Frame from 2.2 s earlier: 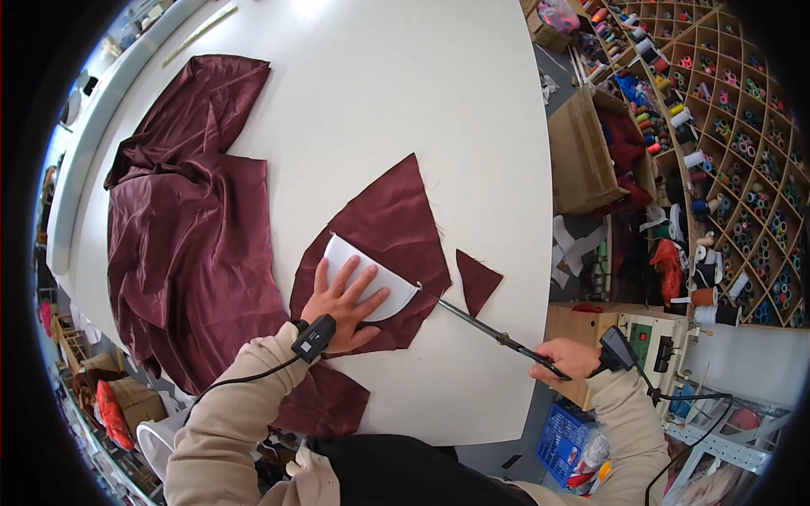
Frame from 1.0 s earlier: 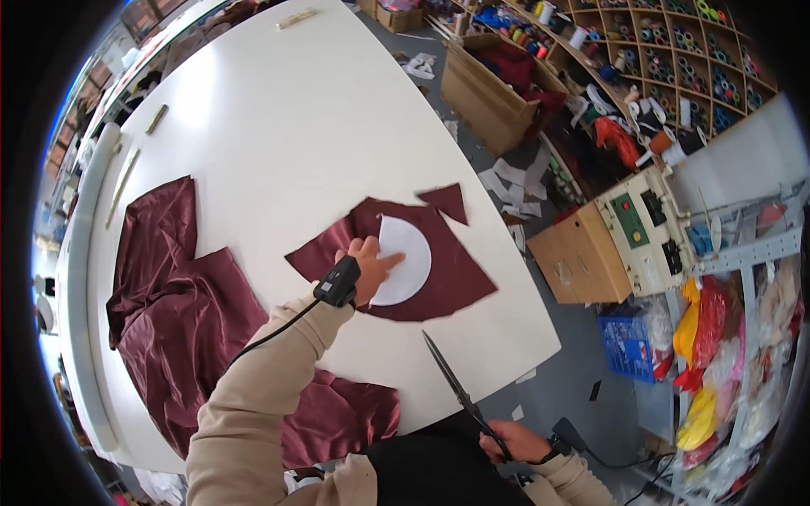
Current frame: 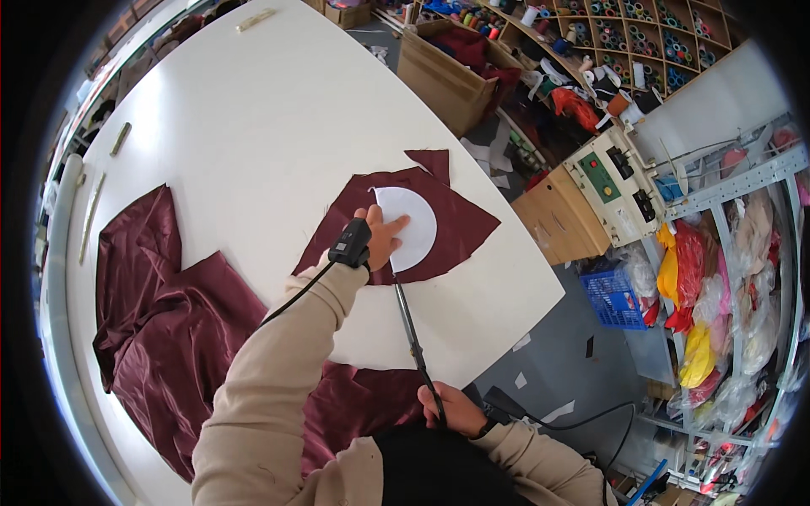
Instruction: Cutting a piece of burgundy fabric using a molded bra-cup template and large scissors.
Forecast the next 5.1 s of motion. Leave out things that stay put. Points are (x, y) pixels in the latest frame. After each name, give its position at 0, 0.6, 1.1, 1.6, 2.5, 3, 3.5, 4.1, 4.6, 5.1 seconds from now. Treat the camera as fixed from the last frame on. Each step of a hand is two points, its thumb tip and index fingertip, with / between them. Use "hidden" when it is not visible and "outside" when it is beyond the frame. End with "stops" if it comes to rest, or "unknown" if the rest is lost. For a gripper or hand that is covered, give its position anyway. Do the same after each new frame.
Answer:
large black scissors: (416, 350) (501, 346) (477, 315) (463, 295) (425, 322) (450, 336) (465, 328) (453, 338) stops
white bra-cup template: (408, 226) (408, 223) (399, 206) (292, 325) (267, 322) (303, 357) (386, 357) (388, 357) (386, 368) (386, 375)
large burgundy satin fabric: (177, 335) (177, 335) (177, 335) (177, 335) (201, 342) (226, 351) stops
fan-shaped burgundy fabric piece: (397, 228) (384, 211) stops
left hand: (394, 244)/(405, 220) (396, 236)/(384, 214) (390, 229)/(378, 232) (254, 340)/(259, 321) (241, 299)/(222, 311) (292, 358)/(286, 345) (369, 352)/(356, 338) (378, 359)/(359, 341) (371, 370)/(364, 357) (358, 381)/(340, 370)
right hand: (419, 388)/(424, 406) (501, 393)/(521, 392) (497, 360)/(514, 356) (490, 333)/(501, 330) (458, 363)/(478, 346) (477, 372)/(495, 358) (496, 364)/(509, 356) (492, 366)/(501, 356) (490, 359)/(502, 354) (492, 358)/(503, 352)

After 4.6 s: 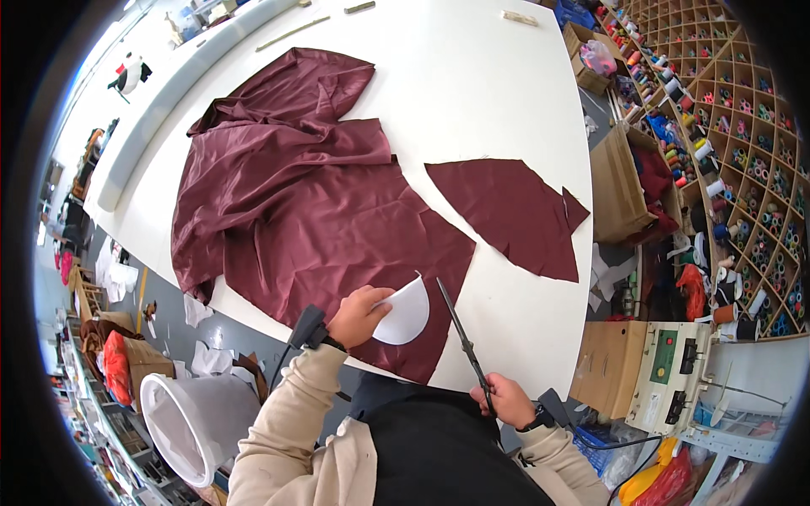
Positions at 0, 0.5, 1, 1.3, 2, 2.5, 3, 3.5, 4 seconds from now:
large black scissors: (467, 345) (468, 345) (467, 354) (456, 368) (385, 424) (386, 398) (389, 394) (400, 406) (385, 416)
left hand: (388, 307)/(392, 295) (371, 304)/(369, 285) (306, 346)/(300, 337) (282, 330)/(277, 321) (317, 306)/(317, 300) (360, 304)/(364, 291) (358, 310)/(364, 299) unknown
right hand: (470, 387)/(480, 396) (473, 388)/(482, 395) (475, 396)/(487, 402) (457, 413)/(464, 418) (360, 450)/(359, 457) (361, 422)/(361, 434) (364, 419)/(365, 432) (370, 434)/(371, 446) (356, 453)/(362, 458)

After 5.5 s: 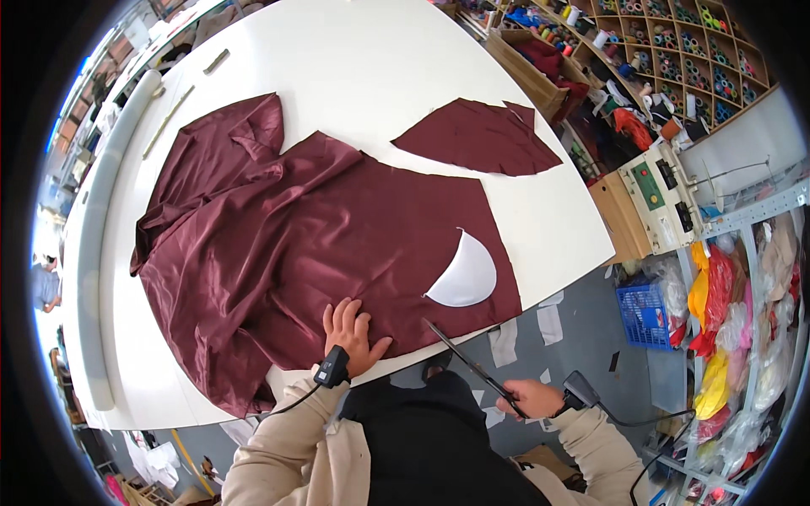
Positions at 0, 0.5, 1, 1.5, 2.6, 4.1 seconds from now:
large black scissors: (478, 369) (449, 348) (439, 336) (414, 324) (365, 279) (425, 395)
large burgundy satin fabric: (291, 247) (288, 245) (283, 241) (274, 239) (255, 228) (254, 225)
left hand: (387, 341)/(368, 317) (389, 344)/(370, 318) (395, 350)/(377, 321) (389, 340)/(383, 329) (309, 304)/(329, 283) (299, 271)/(302, 253)
right hand: (494, 404)/(506, 403) (464, 382)/(481, 386) (446, 368)/(468, 375) (421, 357)/(442, 373) (353, 296)/(347, 326) (401, 435)/(405, 444)

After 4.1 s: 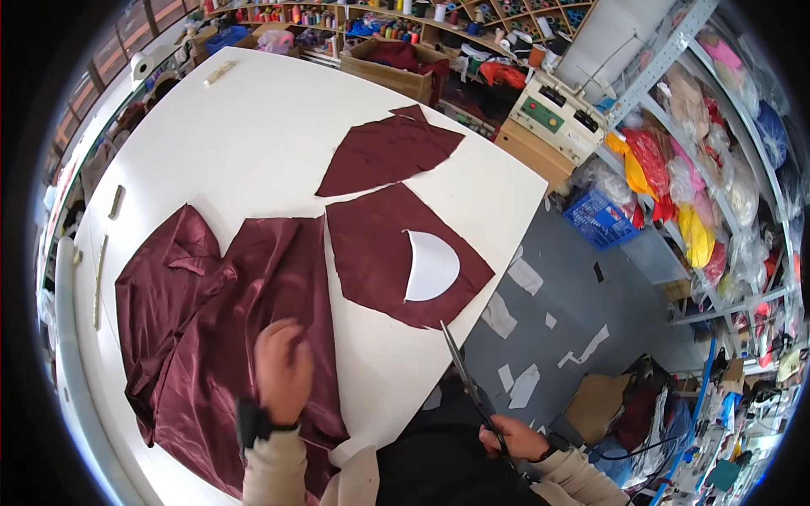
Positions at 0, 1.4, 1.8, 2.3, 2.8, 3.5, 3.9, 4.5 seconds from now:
large black scissors: (471, 388) (413, 384) (447, 396) (526, 332) (510, 231) (508, 216) (521, 246) (494, 245)
white bra-cup template: (432, 266) (432, 266) (432, 266) (432, 266) (427, 258) (423, 277) (440, 286) hidden
angular burgundy fabric piece: (399, 253) (400, 256) (398, 255) (401, 248) (398, 229) (401, 249) (419, 253) hidden
left hand: (302, 349)/(297, 332) (385, 311)/(381, 299) (386, 311)/(380, 299) (391, 307)/(386, 292) (475, 255)/(456, 238) (448, 258)/(421, 253) (467, 271)/(441, 264) unknown
right hand: (476, 433)/(483, 439) (408, 422)/(412, 434) (459, 441)/(462, 448) (542, 372)/(547, 375) (544, 251)/(551, 256) (542, 225)/(550, 230) (558, 250)/(563, 252) (524, 253)/(534, 257)

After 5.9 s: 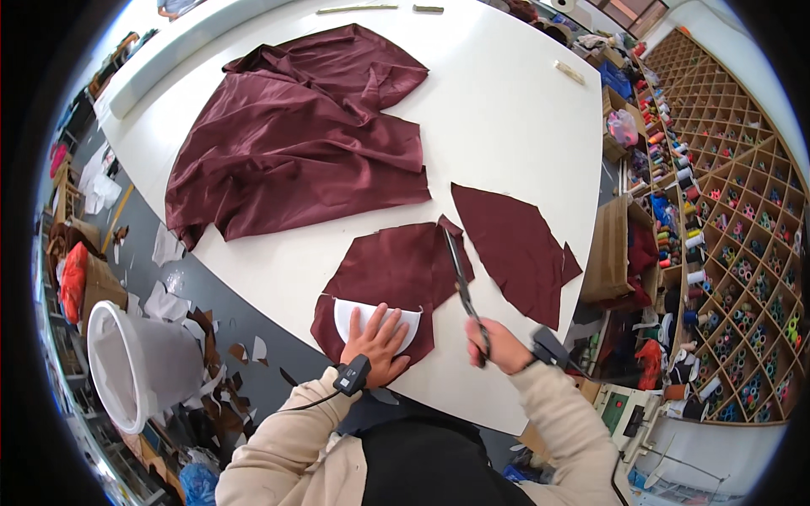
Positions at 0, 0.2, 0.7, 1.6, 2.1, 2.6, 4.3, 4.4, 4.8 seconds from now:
large black scissors: (464, 295) (493, 355) (493, 347) (502, 331) (508, 350) (504, 342) stops
white bra-cup template: (376, 325) (378, 325) (377, 325) (374, 325) (377, 318) (375, 315) (353, 317) (360, 301) (360, 301)
angular burgundy fabric piece: (382, 285) (380, 286) (380, 287) (382, 288) (394, 284) (399, 279) stops
right hand: (469, 323)/(473, 345) (510, 384)/(519, 397) (515, 372)/(529, 378) (531, 355)/(551, 348) (510, 388)/(524, 378) (510, 388)/(520, 365) (331, 318)/(356, 274) (268, 284)/(292, 232) (247, 221)/(258, 209)

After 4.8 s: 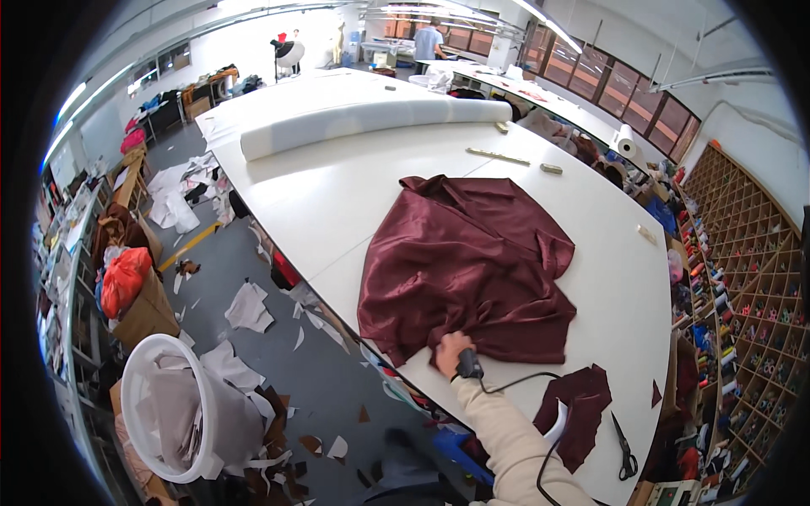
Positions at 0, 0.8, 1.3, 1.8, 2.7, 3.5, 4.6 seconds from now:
large burgundy satin fabric: (462, 272) (460, 256) (431, 246) (460, 269) (413, 264) (407, 300) (195, 311)
left hand: outside (232, 383)/(229, 384) (276, 296)/(277, 288) (342, 251)/(343, 232) (341, 256)/(339, 259) (378, 280)/(373, 268) (161, 293)/(173, 289)
right hand: (432, 351)/(445, 343) (394, 298)/(419, 262) (426, 217)/(440, 218) (475, 309)/(514, 316) (382, 281)/(405, 259) (420, 306)/(450, 299) (158, 263)/(156, 281)

